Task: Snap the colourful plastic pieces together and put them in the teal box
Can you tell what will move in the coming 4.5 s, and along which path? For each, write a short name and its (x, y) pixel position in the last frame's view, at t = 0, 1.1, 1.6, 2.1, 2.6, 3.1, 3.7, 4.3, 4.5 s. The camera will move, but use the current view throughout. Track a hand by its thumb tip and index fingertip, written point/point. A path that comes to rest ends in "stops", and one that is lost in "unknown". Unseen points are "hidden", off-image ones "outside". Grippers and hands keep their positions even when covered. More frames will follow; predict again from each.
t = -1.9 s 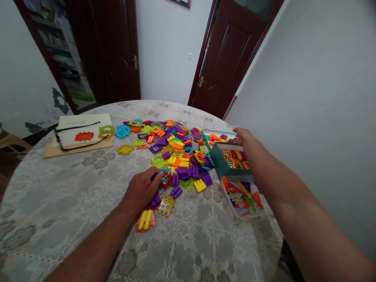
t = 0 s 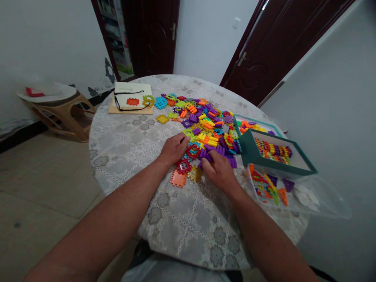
purple ribbed block: (203, 161) (197, 162) (240, 134) (268, 125) hidden hidden hidden hidden hidden
bunch of purple and yellow blocks: (231, 162) (231, 162) (231, 162) (231, 162) (231, 162) (216, 157) (219, 165) (217, 166) (222, 163)
left hand: (189, 138)/(188, 147) (194, 148)/(197, 141) (193, 151)/(193, 150) (188, 148)/(189, 147) (188, 147)/(188, 149) (194, 155)/(196, 145) (196, 155)/(195, 151) (197, 151)/(195, 150) (196, 150)/(194, 152)
right hand: (204, 161)/(203, 160) (197, 168)/(195, 164) (234, 138)/(234, 134) (267, 115)/(267, 118) (233, 148)/(231, 142) (212, 160)/(216, 148) (225, 160)/(219, 147) (215, 169)/(217, 164) (223, 165)/(222, 158)

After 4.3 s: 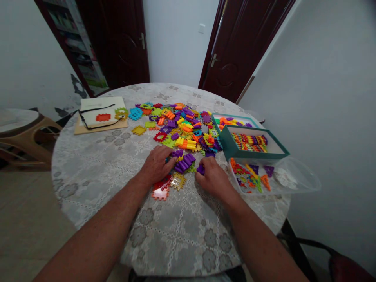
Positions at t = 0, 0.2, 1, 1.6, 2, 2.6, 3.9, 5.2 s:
bunch of purple and yellow blocks: (201, 168) (205, 164) (195, 166) (198, 163) (229, 125) (228, 121) stops
bunch of mostly purple blocks: (185, 163) (185, 163) (185, 163) (185, 163) (185, 163) (185, 163) (185, 163) (176, 168)
left hand: (177, 157)/(176, 157) (176, 157)/(175, 159) (183, 163)/(184, 161) (174, 156)/(176, 151) (167, 151)/(168, 149) (167, 151)/(168, 151) (173, 159)/(176, 152) (167, 150)/(165, 154)
right hand: (199, 172)/(200, 166) (206, 166)/(205, 159) (198, 158)/(192, 157) (193, 165)/(192, 159) (225, 122)/(225, 119) unknown

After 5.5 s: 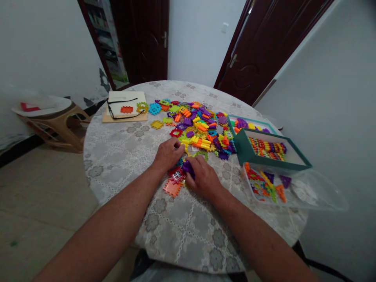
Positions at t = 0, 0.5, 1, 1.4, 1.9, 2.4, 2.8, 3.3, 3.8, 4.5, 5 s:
bunch of mostly purple blocks: (189, 168) (197, 161) (204, 167) (217, 161) (261, 122) (255, 124) hidden hidden hidden hidden hidden
bunch of yellow and orange blocks: (201, 143) (201, 143) (201, 143) (201, 143) (201, 143) (201, 143) (201, 143) (201, 143) (193, 154) (195, 166) (195, 166)
left hand: (182, 146)/(181, 149) (184, 147)/(183, 149) (197, 162)/(203, 158) (185, 149)/(188, 149) (183, 149)/(185, 149) (183, 149)/(185, 150) (183, 150)/(186, 151) (183, 149)/(185, 148) (188, 153)/(189, 145) (188, 155)/(188, 148) (190, 157)/(189, 149)
right hand: (189, 172)/(186, 160) (194, 165)/(194, 154) (201, 156)/(198, 155) (214, 150)/(210, 147) (259, 113)/(260, 115) (265, 113)/(268, 112) (246, 117)/(248, 114) (214, 133)/(218, 134) (199, 153)/(203, 150) (218, 160)/(211, 156) (208, 166)/(205, 154)

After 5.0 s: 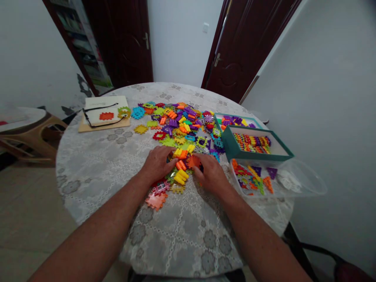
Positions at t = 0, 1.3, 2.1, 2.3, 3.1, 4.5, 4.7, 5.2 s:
bunch of yellow and orange blocks: (182, 169) (182, 169) (182, 169) (181, 171) (184, 167) (186, 168) (193, 159) (194, 158)
orange ribbed block: hidden (194, 193) (198, 171) hidden hidden (187, 167) (205, 162) (204, 162)
small orange toothed tile: (193, 161) (202, 160) stops
left hand: (177, 160)/(176, 152) (176, 161)/(178, 151) (178, 165)/(182, 156) (179, 168)/(182, 164) (178, 168)/(179, 166) (180, 165)/(183, 160) (181, 163)/(183, 150) (185, 161)/(187, 153)
right hand: (195, 167)/(192, 156) (200, 184)/(203, 177) (196, 160)/(190, 164) (183, 175)/(185, 166) (185, 176)/(179, 168) (184, 176)/(179, 163) (195, 162)/(197, 151) (196, 162)/(197, 156)

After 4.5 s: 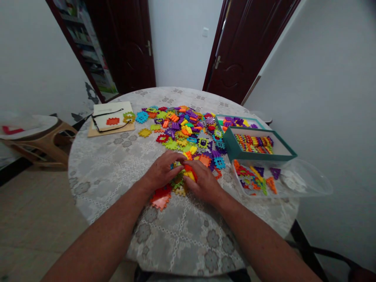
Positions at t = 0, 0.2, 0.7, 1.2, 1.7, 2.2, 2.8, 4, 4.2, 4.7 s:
bunch of yellow and orange blocks: (188, 169) (195, 160) (194, 159) (195, 154) (198, 161) (203, 160) (204, 159) (249, 121) stops
orange ribbed block: (189, 168) (206, 163) (206, 163) (206, 167) (205, 171) (206, 171) (206, 170) hidden hidden hidden
left hand: (182, 166)/(185, 161) (183, 164)/(185, 152) (187, 162)/(189, 154) (194, 158)/(192, 147) (199, 167)/(197, 154) (201, 173)/(200, 153) (192, 164)/(190, 149) (177, 152)/(179, 149) (175, 148)/(178, 146) (165, 215)/(168, 174)
right hand: (186, 177)/(182, 164) (197, 163)/(198, 153) (198, 163)/(199, 157) (202, 154)/(200, 151) (200, 158)/(196, 155) (196, 163)/(197, 156) (200, 161)/(201, 147) unknown

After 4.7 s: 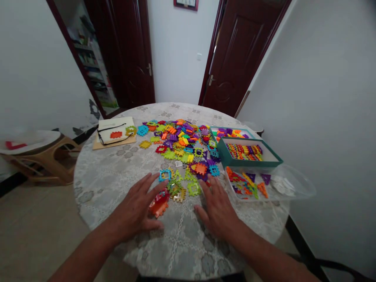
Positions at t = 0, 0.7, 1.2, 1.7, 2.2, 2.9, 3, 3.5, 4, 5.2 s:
orange square tile: (160, 208) (181, 178) (180, 180) (179, 183) stops
yellow square window tile: (179, 194) (189, 177) (192, 178) (192, 178) (192, 178) (192, 178) (192, 178) (192, 178) (192, 178) (197, 172)
red square window tile: (159, 200) (174, 178) (182, 166) (188, 172) (187, 172) (184, 169) (183, 169) (183, 170) (184, 168) (180, 169)
lime green square frame tile: (194, 189) (190, 168) (193, 168) (191, 172) (190, 172) (194, 168) (194, 168) (194, 169) (196, 167) (187, 169)
blue square frame tile: (165, 175) (181, 159) (184, 158) (184, 158) (184, 158) (184, 158) (184, 158) (184, 158) (184, 158) hidden
small orange toothed tile: (200, 168) (194, 156) stops
left hand: (164, 220)/(166, 181) (189, 183)/(184, 166) (190, 167)/(188, 163) (179, 166)/(185, 163) (182, 173)/(189, 164) (183, 171)/(190, 163) (181, 172)/(190, 164) (187, 173)/(190, 167) (182, 167)/(185, 163) (182, 173)/(188, 164)
right hand: (197, 207)/(199, 183) (198, 173)/(195, 163) (199, 175)/(194, 165) (198, 174)/(194, 168) (196, 177)/(192, 167) (199, 172)/(195, 168) (200, 171)/(197, 167) (196, 172)/(195, 170) (196, 170)/(197, 168) (198, 180)/(195, 168)

